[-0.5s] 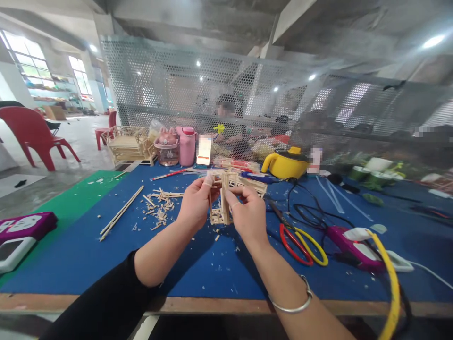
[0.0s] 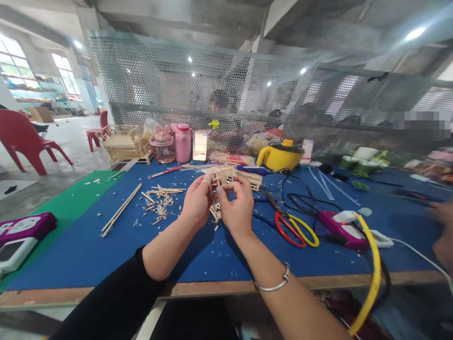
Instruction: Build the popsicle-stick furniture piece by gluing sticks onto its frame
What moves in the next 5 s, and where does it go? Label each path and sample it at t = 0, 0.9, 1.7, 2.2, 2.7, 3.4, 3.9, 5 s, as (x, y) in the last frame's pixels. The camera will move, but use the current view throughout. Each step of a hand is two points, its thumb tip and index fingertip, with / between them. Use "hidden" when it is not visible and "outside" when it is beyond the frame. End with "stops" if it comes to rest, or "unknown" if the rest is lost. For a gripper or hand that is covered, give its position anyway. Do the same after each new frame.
left hand: (215, 173)/(216, 175) (224, 182)/(216, 178) (223, 180)/(211, 177) (214, 180)/(209, 175) (223, 188)/(220, 190) (227, 186)/(223, 189) (229, 192)/(228, 196) (212, 185)/(207, 188)
right hand: (222, 187)/(221, 189) (221, 188)/(220, 191) (222, 192)/(220, 188) (221, 191)/(219, 188) (221, 190)/(220, 187) (224, 192)/(225, 183) (234, 185)/(233, 180) (221, 195)/(226, 195)

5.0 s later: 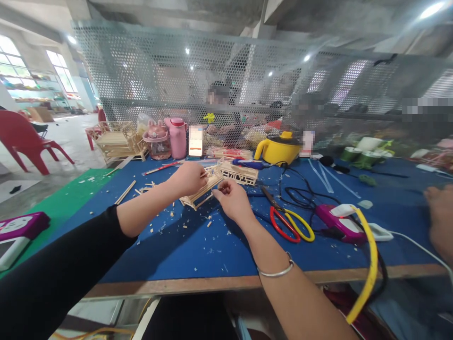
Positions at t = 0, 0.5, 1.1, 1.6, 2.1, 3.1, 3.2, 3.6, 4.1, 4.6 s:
miniature wooden stick bench frame: (204, 189) (200, 194) (211, 195) (209, 192) (207, 193) (210, 190) stops
left hand: (204, 181)/(197, 184) (202, 191)/(201, 191) (208, 193)/(206, 196) (204, 194)/(202, 195) (203, 194)/(204, 194) (208, 196)/(213, 183) (207, 195)/(214, 177) (206, 192)/(216, 175) (208, 192)/(217, 169) (207, 193)/(216, 170)
right hand: (213, 191)/(218, 190) (214, 203)/(218, 203) (223, 201)/(222, 195) (220, 200)/(222, 194) (232, 196)/(223, 180) (217, 194)/(210, 173) (216, 193)/(210, 173) (225, 196)/(214, 167) (221, 195)/(214, 166) (221, 194)/(214, 166)

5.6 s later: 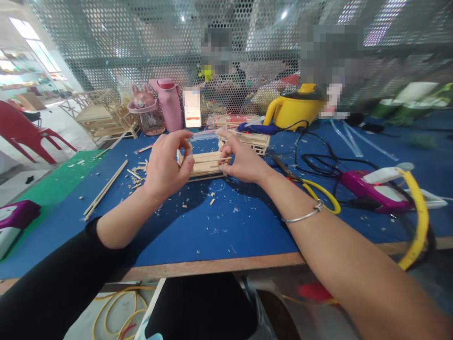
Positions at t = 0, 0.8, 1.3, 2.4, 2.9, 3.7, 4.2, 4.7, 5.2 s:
left hand: (189, 156)/(193, 136) (210, 193)/(213, 196) (208, 187)/(209, 187) (191, 165)/(210, 153) unknown

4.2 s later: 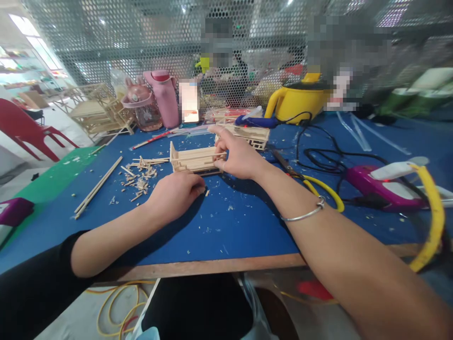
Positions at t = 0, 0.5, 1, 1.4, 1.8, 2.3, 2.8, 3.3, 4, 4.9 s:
miniature wooden stick bench frame: (198, 160) (203, 160) (198, 160) (196, 161) (196, 161) (193, 164) (195, 163) (195, 162) (188, 159) (197, 158)
left hand: (202, 185)/(204, 187) (199, 170)/(201, 171) (202, 180)/(203, 179) (191, 188)/(196, 187) (194, 185)/(197, 183) (194, 177)/(197, 173) (196, 170)/(198, 164) (198, 171)/(196, 169) (200, 172)/(191, 160) (191, 149)/(194, 142)
right hand: (219, 163)/(205, 131) (218, 163)/(205, 131) (219, 163)/(203, 131) (217, 166)/(202, 133) (217, 166)/(201, 134) (213, 171)/(196, 133) (213, 169)/(200, 135) (214, 169)/(201, 135) (195, 179)/(193, 178) (215, 160)/(214, 164)

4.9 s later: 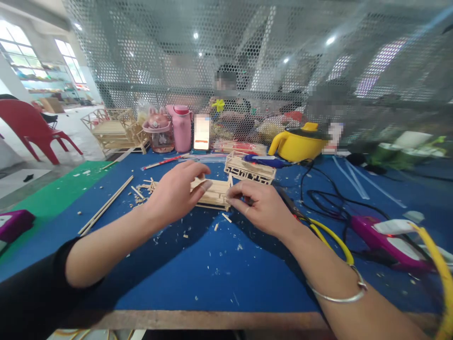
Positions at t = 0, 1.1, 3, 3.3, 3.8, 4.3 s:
left hand: (208, 185)/(210, 177) (207, 214)/(207, 218) (168, 198)/(171, 202) (170, 183)/(166, 198) (198, 212)/(193, 222) (202, 207)/(201, 188)
right hand: (230, 198)/(228, 201) (220, 207)/(206, 186) unknown

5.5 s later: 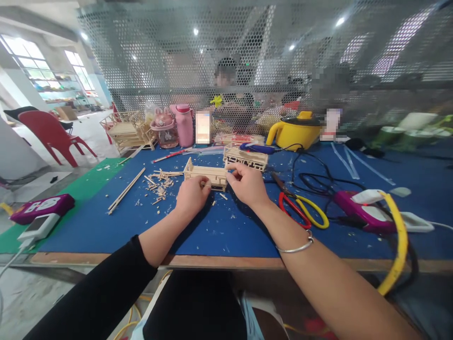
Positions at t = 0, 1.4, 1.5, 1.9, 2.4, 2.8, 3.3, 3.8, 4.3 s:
right hand: (229, 174)/(224, 170) (216, 181)/(222, 186) (217, 181)/(222, 186) (216, 181)/(218, 183) (218, 181)/(218, 184) (218, 180)/(219, 183) (218, 179)/(215, 167) (216, 180)/(210, 167) (217, 180)/(208, 167)

